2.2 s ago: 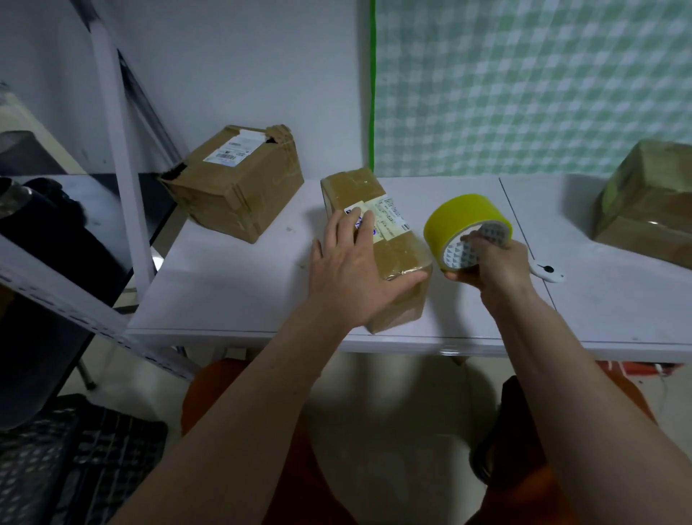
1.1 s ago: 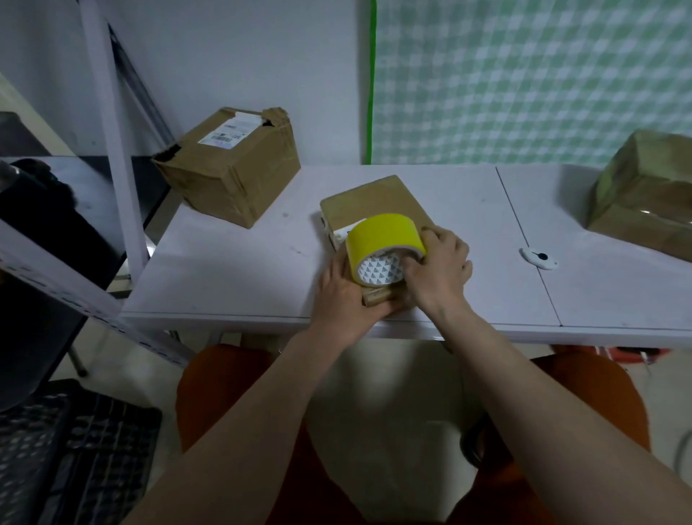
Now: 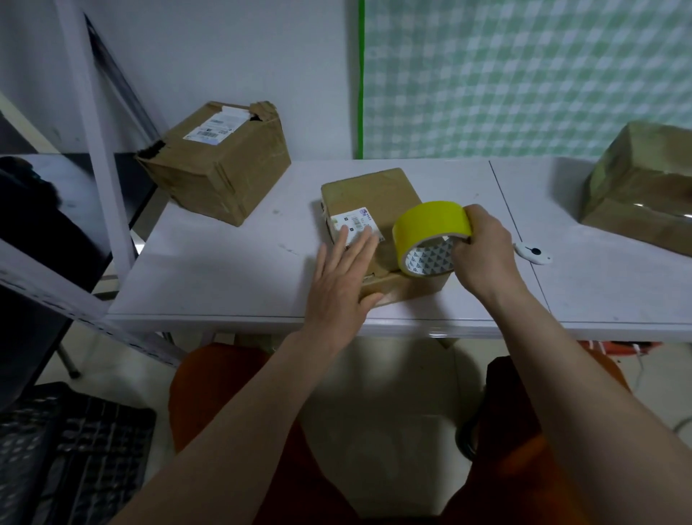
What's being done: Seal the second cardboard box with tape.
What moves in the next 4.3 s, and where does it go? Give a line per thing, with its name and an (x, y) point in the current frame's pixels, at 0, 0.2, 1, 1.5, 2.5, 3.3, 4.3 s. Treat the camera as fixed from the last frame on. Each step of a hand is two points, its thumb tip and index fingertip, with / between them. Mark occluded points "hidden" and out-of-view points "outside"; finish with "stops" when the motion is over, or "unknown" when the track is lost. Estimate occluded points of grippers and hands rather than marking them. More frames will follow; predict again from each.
yellow tape roll: (431, 238) (429, 239) (469, 237) (473, 241) (480, 253) (443, 207) (488, 221)
flat cardboard box with label: (381, 233) (384, 231) (386, 233) (386, 233) (383, 227) (389, 221) (391, 217)
left hand: (382, 291)/(372, 231) (380, 290)/(374, 238) (371, 298)/(373, 255) (406, 305)/(397, 243) (397, 313)/(396, 253) (432, 277)/(412, 198) (431, 249)/(389, 188)
right hand: (469, 241)/(458, 227) (468, 241)/(457, 222) (507, 238)/(504, 194) (480, 246)/(471, 234) (489, 257)/(487, 253) (442, 221)/(433, 199) (487, 233)/(489, 222)

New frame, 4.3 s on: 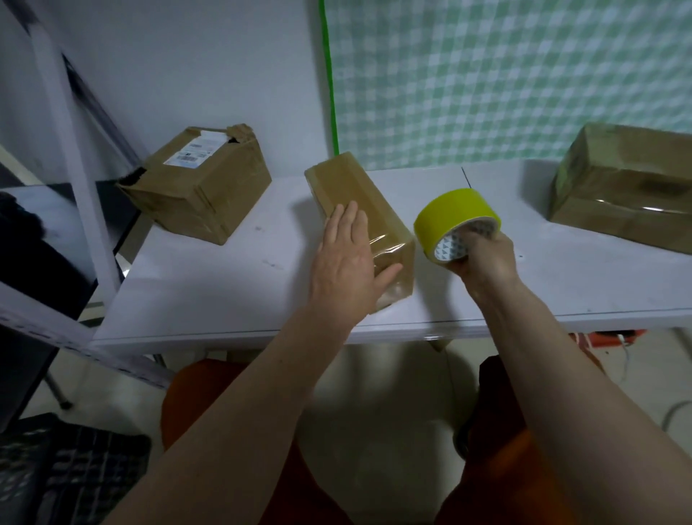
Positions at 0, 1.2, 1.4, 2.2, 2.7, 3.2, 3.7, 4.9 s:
yellow tape roll: (456, 225) (394, 243) (402, 241) (457, 246) (441, 235) (392, 201) (424, 195) (377, 246)
flat cardboard box with label: (362, 227) (334, 240) (337, 240) (357, 238) (341, 233) (349, 222) (345, 224) (323, 242)
left hand: (403, 255)/(358, 199) (367, 284)/(329, 236) (371, 284)/(329, 225) (378, 286)/(342, 227) (364, 290)/(320, 236) (406, 258)/(373, 198) (406, 258)/(367, 199) (363, 286)/(348, 260)
right hand: (456, 237)/(456, 225) (404, 249)/(404, 243) (423, 247)/(413, 238) (471, 256)/(460, 248) (417, 252)/(411, 253) (416, 206)/(400, 191) (427, 213)/(420, 199) (398, 248)/(384, 241)

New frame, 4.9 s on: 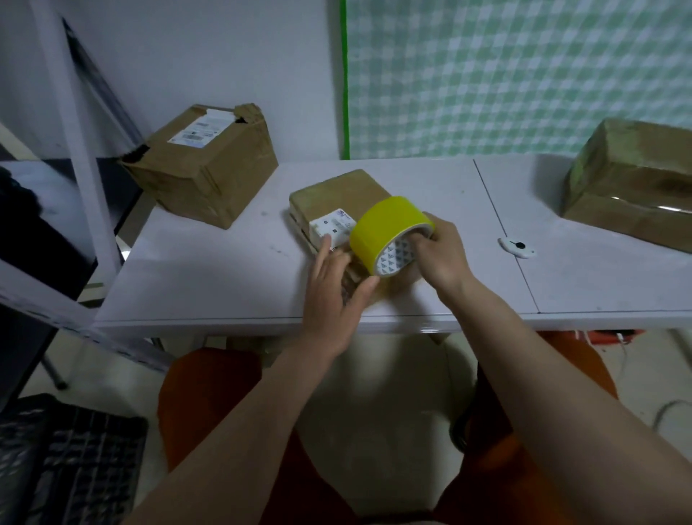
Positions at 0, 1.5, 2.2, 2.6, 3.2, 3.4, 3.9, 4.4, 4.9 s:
yellow tape roll: (390, 236) (445, 189) (468, 176) (469, 169) (455, 163) (461, 166) (446, 159) (275, 203) (240, 255)
flat cardboard box with label: (348, 227) (387, 226) stops
small white box cutter: (517, 247) hidden (496, 246) (492, 232) (513, 239) (498, 246) (499, 249) stops
left hand: (376, 276)/(360, 249) (433, 213)/(435, 199) (451, 209)/(453, 199) (459, 206)/(458, 194) (453, 201)/(453, 193) (453, 203)/(451, 195) (437, 195)/(434, 184) (270, 251)/(274, 237) (235, 282)/(233, 282)
right hand: (413, 239)/(399, 230) (513, 238)/(506, 225) (487, 243)/(477, 229) (486, 234)/(477, 230) (504, 244)/(504, 235) (492, 246)/(490, 239) (471, 190)/(477, 169) (282, 244)/(273, 237) (248, 291)/(252, 291)

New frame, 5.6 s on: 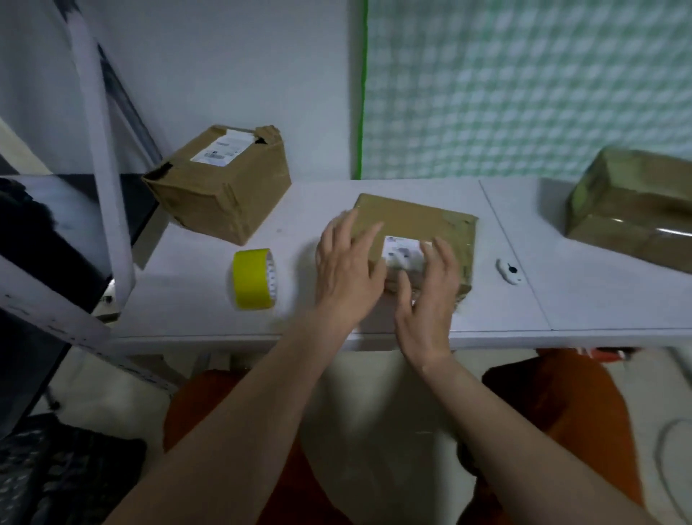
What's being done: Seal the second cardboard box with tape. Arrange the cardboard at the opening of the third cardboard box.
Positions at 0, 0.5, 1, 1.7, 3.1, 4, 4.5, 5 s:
flat cardboard box with label: (411, 246) (410, 247) (401, 242) (387, 254) (390, 259) (408, 224) (552, 181) outside
left hand: (378, 259)/(376, 222) (427, 268)/(412, 240) (479, 284)/(441, 236) (448, 308)/(416, 251) (370, 262)/(322, 236) (351, 219)/(342, 220) (533, 128)/(505, 146) (685, 162)/(664, 130)
right hand: (408, 271)/(422, 246) (494, 259)/(475, 260) (505, 261)/(478, 258) (483, 228)/(459, 237) (434, 256)/(469, 244) (494, 210)/(482, 220) outside/(667, 173) outside

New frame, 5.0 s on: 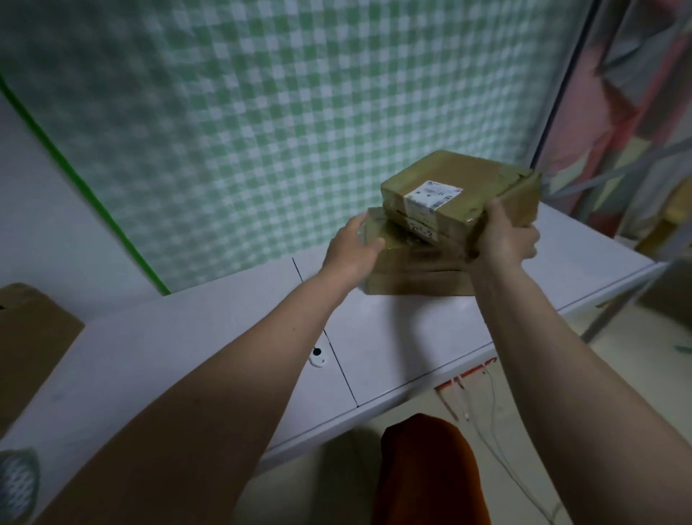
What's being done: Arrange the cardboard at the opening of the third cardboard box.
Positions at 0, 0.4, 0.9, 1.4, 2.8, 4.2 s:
flat cardboard box with label: (460, 200) (446, 204) stops
cardboard box with torn corners: (30, 346) (30, 346) (30, 346) (41, 343) (234, 334) (198, 361)
left hand: (379, 233)/(364, 207) (347, 290)/(336, 269) (131, 366)/(127, 349) outside (84, 434)/(59, 456) (158, 438)/(157, 426)
right hand: (496, 201)/(517, 225) (457, 281)/(457, 275) (201, 355)/(215, 322) outside (173, 422)/(182, 374) (184, 436)/(183, 440)

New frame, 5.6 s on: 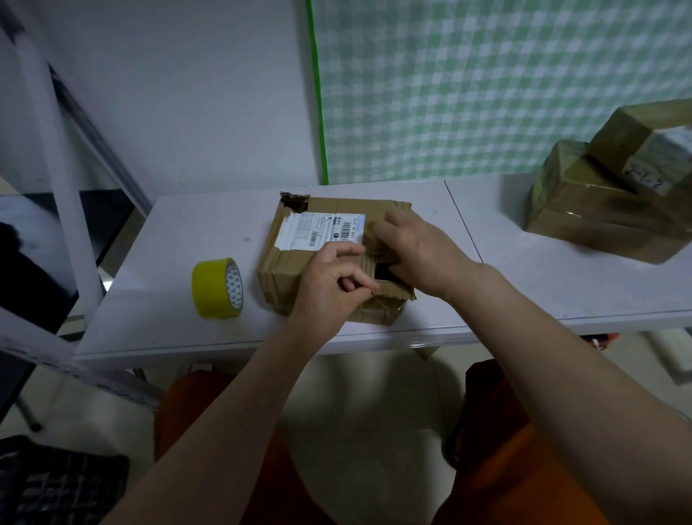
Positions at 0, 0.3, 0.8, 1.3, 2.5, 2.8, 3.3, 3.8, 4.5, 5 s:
cardboard box with torn corners: (336, 257) (336, 256) (337, 256) (337, 255) (337, 254) (337, 255) (336, 244) (341, 230) stops
left hand: (371, 291)/(374, 288) (369, 289)/(374, 287) (372, 292)/(377, 287) (378, 268)/(378, 264) (390, 281)/(382, 253) (390, 280)/(384, 254) (412, 290)/(368, 249) (325, 272)/(294, 239) (308, 263)/(295, 241) (313, 265)/(298, 240)
right hand: (393, 264)/(384, 246) (389, 257)/(391, 259) (378, 266)/(375, 265) (430, 240)/(425, 239) (409, 265)/(420, 281) (409, 266)/(421, 281) (401, 213)/(410, 191) (371, 236)/(376, 206) (348, 244)/(369, 220) (347, 247)/(369, 220)

